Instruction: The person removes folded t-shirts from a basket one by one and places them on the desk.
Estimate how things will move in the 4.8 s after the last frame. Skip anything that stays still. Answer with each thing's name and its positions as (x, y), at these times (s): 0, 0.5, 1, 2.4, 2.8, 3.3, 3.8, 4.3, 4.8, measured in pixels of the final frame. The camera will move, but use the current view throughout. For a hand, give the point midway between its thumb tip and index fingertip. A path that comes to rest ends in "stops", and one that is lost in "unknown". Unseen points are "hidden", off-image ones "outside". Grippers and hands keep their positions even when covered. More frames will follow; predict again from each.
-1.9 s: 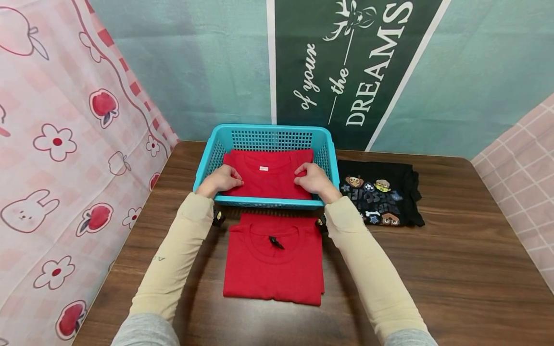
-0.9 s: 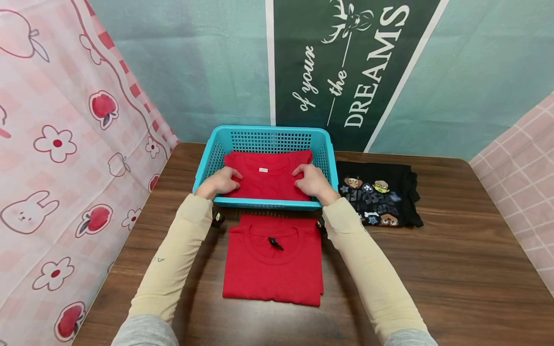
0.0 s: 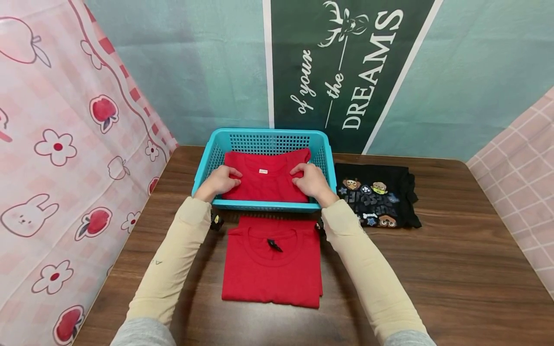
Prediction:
folded red t-shirt with white neck label: (266, 182) (265, 181) (264, 181) (267, 173) (273, 177) (285, 187) (293, 193) (298, 199) (305, 204)
left hand: (245, 179) (244, 175) (242, 168) (236, 153) (241, 155) (253, 170) (262, 173) (269, 180) (273, 182)
right hand: (297, 176) (297, 174) (297, 168) (312, 153) (323, 155) (336, 167) (341, 172) (350, 176) (357, 181)

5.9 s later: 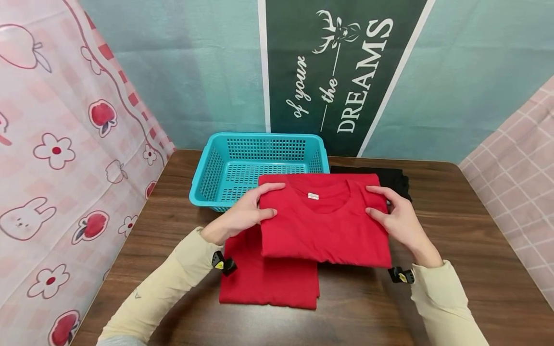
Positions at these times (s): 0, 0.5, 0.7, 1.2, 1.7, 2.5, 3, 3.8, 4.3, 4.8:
folded red t-shirt with white neck label: (324, 220) (335, 228) (341, 233) (358, 245) (371, 261) (386, 278) (390, 286) stops
left hand: (288, 200) (301, 214) (307, 222) (322, 240) (337, 256) (347, 270) (346, 277) (349, 277) (348, 280) (348, 287)
right hand: (375, 200) (387, 207) (392, 213) (409, 225) (421, 239) (433, 254) (438, 264) (443, 267) (440, 270) (440, 270)

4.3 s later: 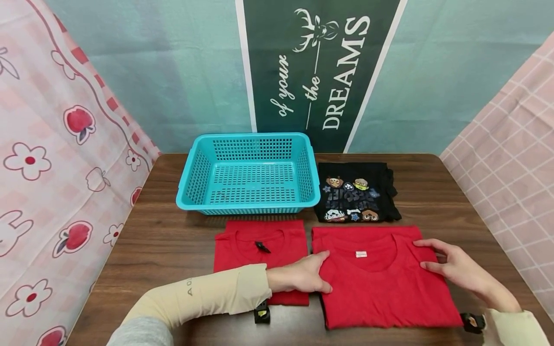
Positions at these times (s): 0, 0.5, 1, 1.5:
left hand: (338, 275) (338, 281) (338, 291) (335, 304)

